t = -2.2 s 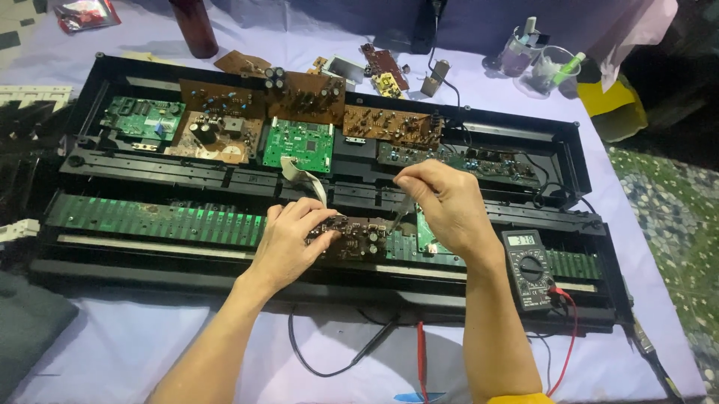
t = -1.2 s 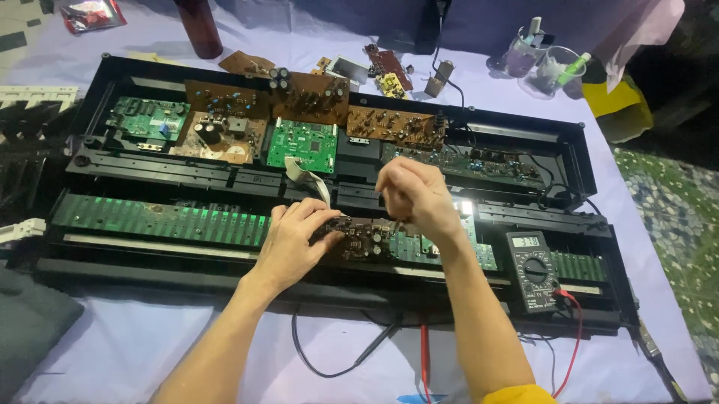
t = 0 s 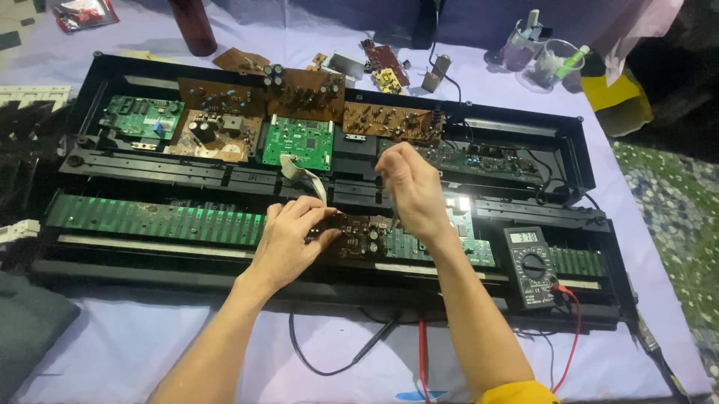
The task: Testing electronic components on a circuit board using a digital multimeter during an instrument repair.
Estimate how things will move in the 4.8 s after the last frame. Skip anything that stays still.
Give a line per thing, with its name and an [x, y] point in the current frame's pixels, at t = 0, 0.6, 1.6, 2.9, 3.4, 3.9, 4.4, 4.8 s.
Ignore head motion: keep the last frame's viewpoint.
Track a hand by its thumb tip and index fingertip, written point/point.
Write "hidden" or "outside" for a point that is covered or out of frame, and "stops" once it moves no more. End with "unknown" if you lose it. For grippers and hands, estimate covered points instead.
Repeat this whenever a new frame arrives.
right hand: [395, 153]/[377, 174] [405, 151]/[382, 179] [415, 150]/[380, 185] [394, 201]/[368, 173] [387, 197]/[383, 182] [392, 195]/[386, 178] [400, 199]/[379, 180] [393, 187]/[404, 187]

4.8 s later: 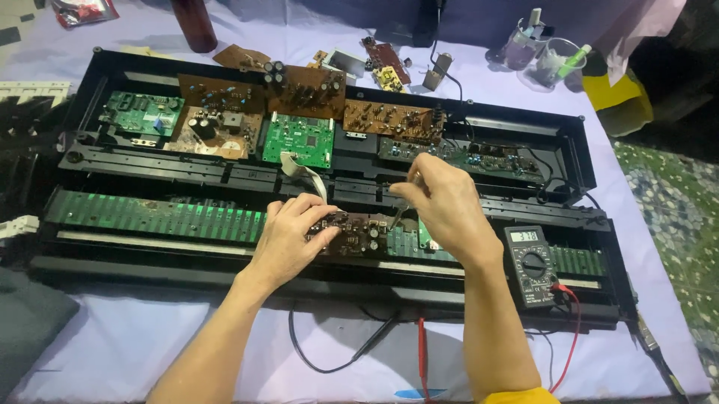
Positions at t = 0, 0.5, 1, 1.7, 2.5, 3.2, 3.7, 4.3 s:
thin metal screwdriver: [404, 205] [406, 203] [406, 206] [405, 204] [407, 200] [398, 216] [436, 209] [448, 227]
right hand: [394, 185]/[404, 185] [403, 182]/[408, 182] [406, 190]/[397, 172] [401, 186]/[403, 187] [403, 173]/[407, 178] [395, 200]/[393, 201] [458, 189]/[449, 192] [465, 191]/[455, 201]

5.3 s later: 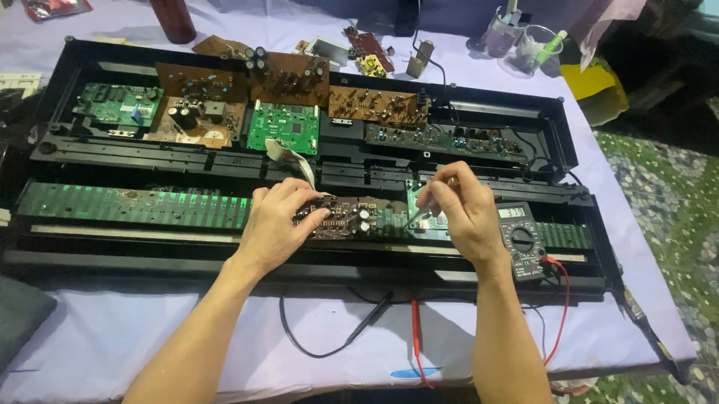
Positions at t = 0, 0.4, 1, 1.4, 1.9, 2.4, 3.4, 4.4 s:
thin metal screwdriver: [428, 206] [432, 207] [430, 207] [422, 215] [414, 220] [408, 216] [411, 204] [423, 202]
right hand: [435, 182]/[428, 189] [443, 175]/[439, 182] [438, 177]/[434, 185] [449, 172]/[432, 189] [434, 168]/[442, 202] [429, 153]/[419, 184] [413, 168]/[413, 175] [434, 180]/[425, 158]

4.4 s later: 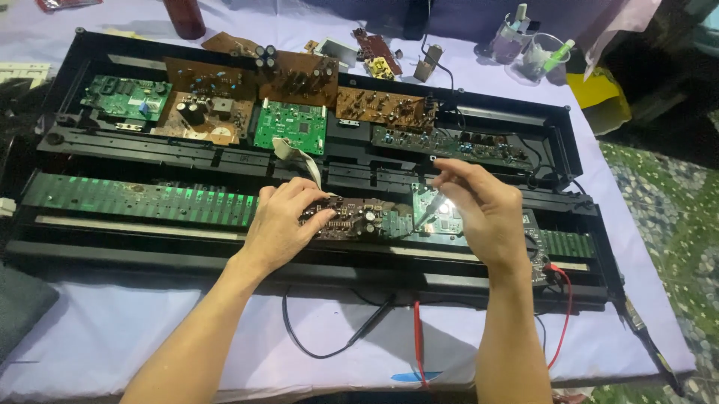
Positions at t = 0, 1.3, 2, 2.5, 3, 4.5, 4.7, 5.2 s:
right hand: [444, 185]/[437, 162] [424, 179]/[430, 170] [428, 180]/[429, 169] [434, 182]/[430, 166] [441, 188]/[426, 167] [443, 201]/[426, 166] [434, 185]/[436, 173] [435, 186]/[432, 176]

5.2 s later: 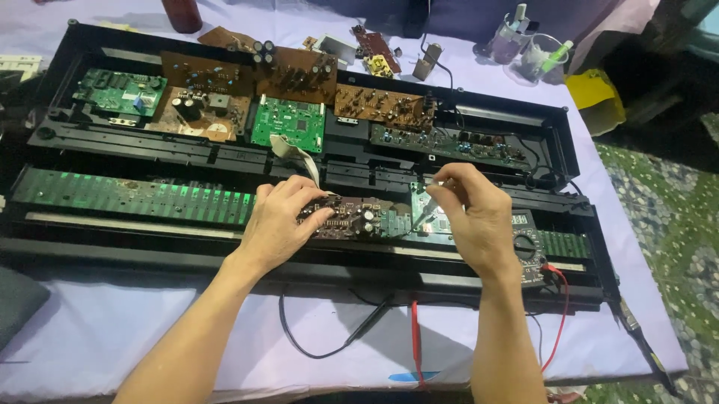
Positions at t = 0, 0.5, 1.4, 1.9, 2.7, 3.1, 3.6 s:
thin metal screwdriver: [430, 205] [434, 204] [427, 205] [429, 207] [432, 208] [434, 209] [463, 209]
right hand: [436, 185]/[432, 176] [437, 189]/[437, 178] [427, 189]/[429, 173] [433, 189]/[434, 179] [445, 183]/[439, 183] [471, 172]/[460, 167] [505, 172]/[494, 166]

